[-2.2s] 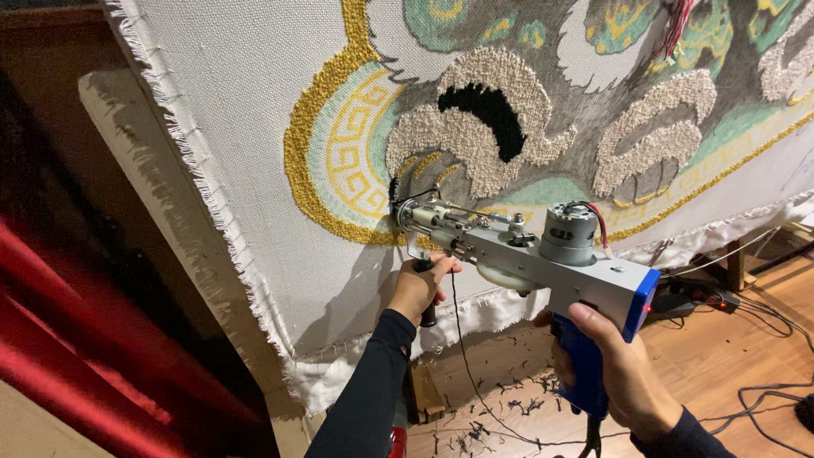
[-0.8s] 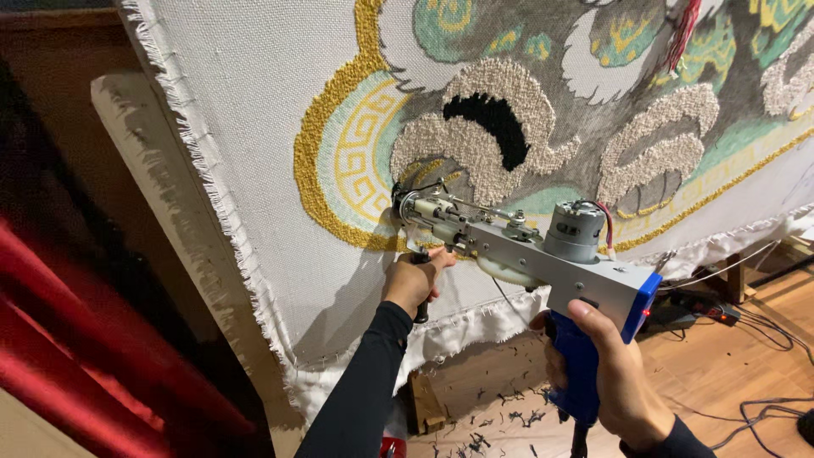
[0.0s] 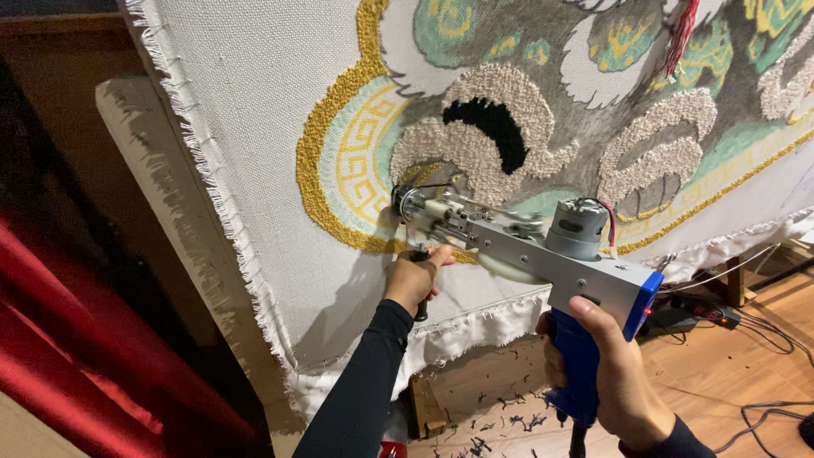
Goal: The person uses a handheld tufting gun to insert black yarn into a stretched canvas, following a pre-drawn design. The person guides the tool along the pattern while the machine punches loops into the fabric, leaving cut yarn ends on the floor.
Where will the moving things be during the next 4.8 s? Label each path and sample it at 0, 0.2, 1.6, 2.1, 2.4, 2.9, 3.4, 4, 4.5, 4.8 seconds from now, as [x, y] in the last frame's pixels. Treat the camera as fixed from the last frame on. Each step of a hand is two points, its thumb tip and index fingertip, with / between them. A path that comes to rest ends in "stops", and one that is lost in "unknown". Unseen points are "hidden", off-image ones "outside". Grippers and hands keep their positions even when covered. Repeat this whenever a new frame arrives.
blue and silver tufting gun: [555, 267] [556, 264] [557, 260] [557, 257] [559, 257] [559, 258] [574, 257] [657, 249] [693, 237] [702, 230]
strand of black yarn: hidden hidden hidden [519, 300] [523, 296] [530, 288] [536, 296] [542, 305] [552, 326] [550, 331]
left hand: [445, 248]/[450, 257] [443, 245]/[447, 244] [443, 233]/[452, 242] [441, 227]/[454, 239] [442, 228]/[455, 237] [443, 224]/[453, 236] [452, 231]/[455, 223] [511, 246]/[508, 242] [529, 250]/[537, 255] [531, 249]/[542, 255]
right hand: [580, 303]/[545, 330] [582, 302]/[543, 328] [577, 296]/[542, 319] [578, 296]/[540, 320] [577, 297]/[539, 319] [579, 296]/[541, 320] [602, 300]/[549, 302] [732, 287]/[650, 295] outside/[680, 299] outside/[693, 268]

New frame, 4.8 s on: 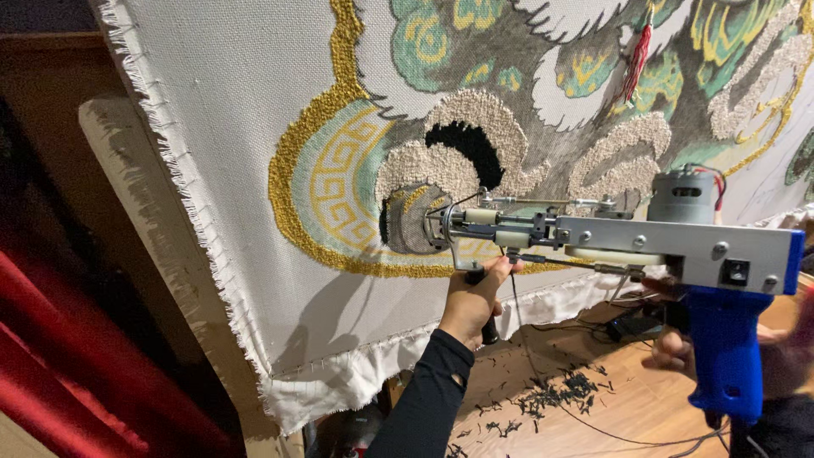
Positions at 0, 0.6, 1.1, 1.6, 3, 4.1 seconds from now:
blue and silver tufting gun: [651, 240] [579, 217] [562, 223] [551, 259] [596, 276] [575, 302]
strand of black yarn: [524, 337] [552, 319] [476, 304] [666, 151] [465, 386] [450, 387]
left hand: [505, 261]/[515, 266] [438, 244]/[445, 246] [427, 249]/[438, 253] [403, 261]/[404, 255] [481, 288]/[479, 309] [464, 315]/[464, 323]
right hand: [768, 294]/[645, 274] [725, 404]/[742, 415] [733, 183]/[709, 183] [697, 66]/[663, 72] [629, 310]/[616, 341] [600, 342]/[598, 364]

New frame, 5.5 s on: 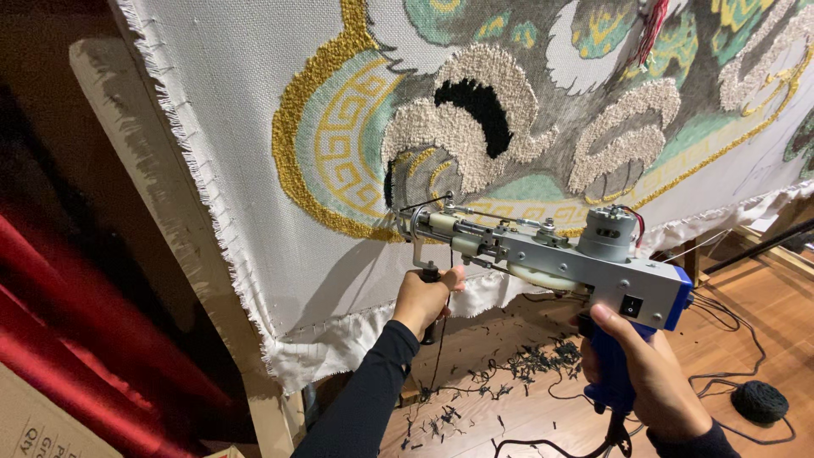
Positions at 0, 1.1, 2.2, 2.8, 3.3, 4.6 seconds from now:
blue and silver tufting gun: [577, 268] [560, 261] [513, 270] [511, 265] [511, 261] [518, 245]
strand of black yarn: [440, 350] [431, 344] [414, 332] [430, 265] [443, 303] [439, 293]
left hand: [461, 266]/[460, 284] [449, 259]/[447, 276] [424, 245]/[421, 247] [420, 241]/[420, 245] [418, 237]/[420, 245] [420, 218]/[419, 230]
right hand: [601, 309]/[595, 332] [577, 302]/[572, 325] [515, 322]/[511, 334] [510, 314]/[508, 327] [509, 308]/[506, 324] [515, 289]/[509, 306]

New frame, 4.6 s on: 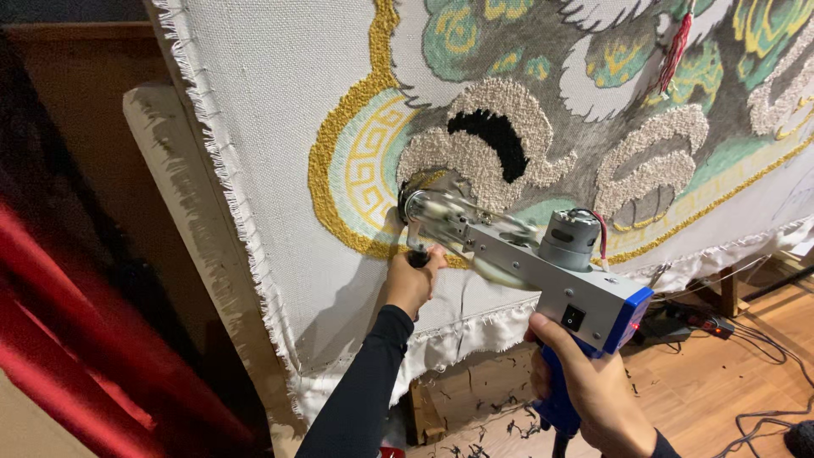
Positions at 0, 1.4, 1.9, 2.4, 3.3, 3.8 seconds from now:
blue and silver tufting gun: [542, 276] [545, 276] [613, 270] [658, 272] [603, 296] [597, 295]
strand of black yarn: [462, 324] [467, 328] [483, 346] [497, 351] [480, 370] [476, 370]
left hand: [442, 248]/[441, 260] [444, 248]/[443, 257] [484, 262]/[480, 252] [507, 266]/[507, 273] [488, 302]/[489, 311] [485, 304]/[486, 313]
right hand: [540, 323]/[534, 340] [542, 326]/[533, 342] [634, 328]/[611, 337] [686, 334]/[683, 371] [629, 341]/[643, 392] [623, 340]/[634, 385]

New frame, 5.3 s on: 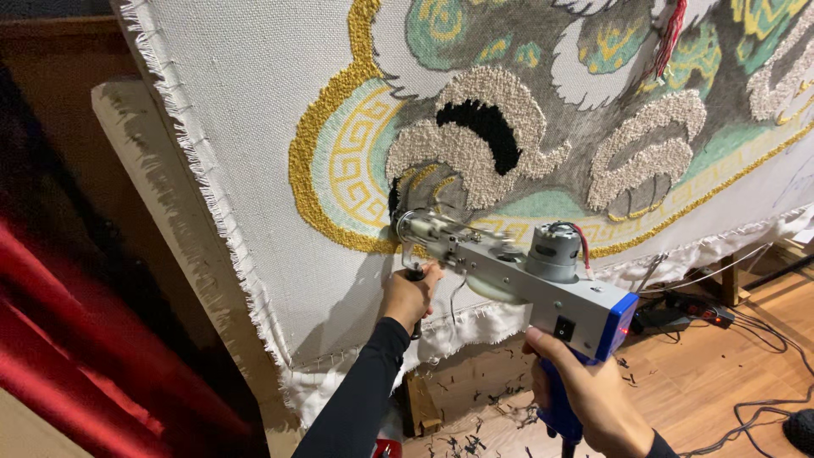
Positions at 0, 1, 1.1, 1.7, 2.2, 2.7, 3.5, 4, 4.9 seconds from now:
blue and silver tufting gun: [532, 286] [538, 271] [539, 270] [543, 264] [542, 264] [541, 266] [595, 258] [644, 259] [612, 276]
strand of black yarn: [454, 305] [460, 298] [466, 303] [491, 304] hidden hidden [519, 294] [551, 318] [534, 331]
left hand: [441, 270]/[440, 278] [439, 251]/[443, 264] [440, 250]/[444, 263] [441, 244]/[443, 259] [441, 240]/[445, 253] [440, 239]/[446, 244] [477, 248]/[474, 246] [512, 255]/[512, 260] [499, 281]/[490, 297]
right hand: [536, 337]/[534, 355] [537, 316]/[530, 336] [538, 314]/[530, 334] [542, 311]/[537, 330] [541, 315]/[534, 331] [536, 315]/[537, 332] [612, 318]/[599, 334] [678, 314]/[661, 333] [638, 320]/[645, 358]

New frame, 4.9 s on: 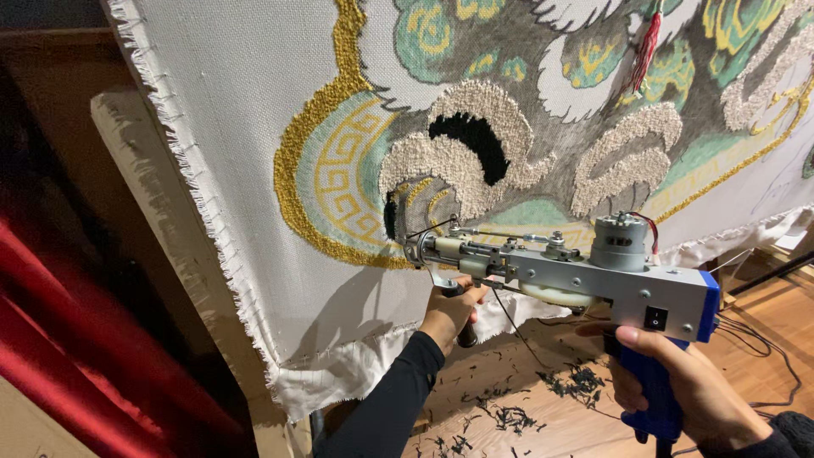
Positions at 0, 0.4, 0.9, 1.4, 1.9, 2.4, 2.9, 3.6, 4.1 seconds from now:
blue and silver tufting gun: [595, 281] [591, 283] [644, 254] [664, 225] [608, 235] [580, 255] [582, 251] [605, 264] [615, 289]
ball of black yarn: hidden hidden hidden [809, 437] [809, 437] outside outside outside outside
strand of black yarn: [521, 336] [520, 348] [542, 353] [521, 284] [496, 292] [738, 112] [738, 368] [526, 341] [462, 395]
left hand: [487, 287]/[478, 303] [487, 293]/[481, 298] [503, 276]/[505, 270] [496, 249]/[497, 244] [455, 251]/[454, 242] [439, 260]/[443, 250] [453, 257]/[456, 253] [471, 271]/[472, 267] [473, 288]/[467, 277]
right hand: [620, 324]/[627, 361] [622, 328]/[620, 361] [803, 308]/[654, 316] [587, 383]/[596, 389] outside [755, 74]/[720, 81] [751, 214]/[747, 227] [639, 325]/[635, 324] [716, 436]/[716, 427]

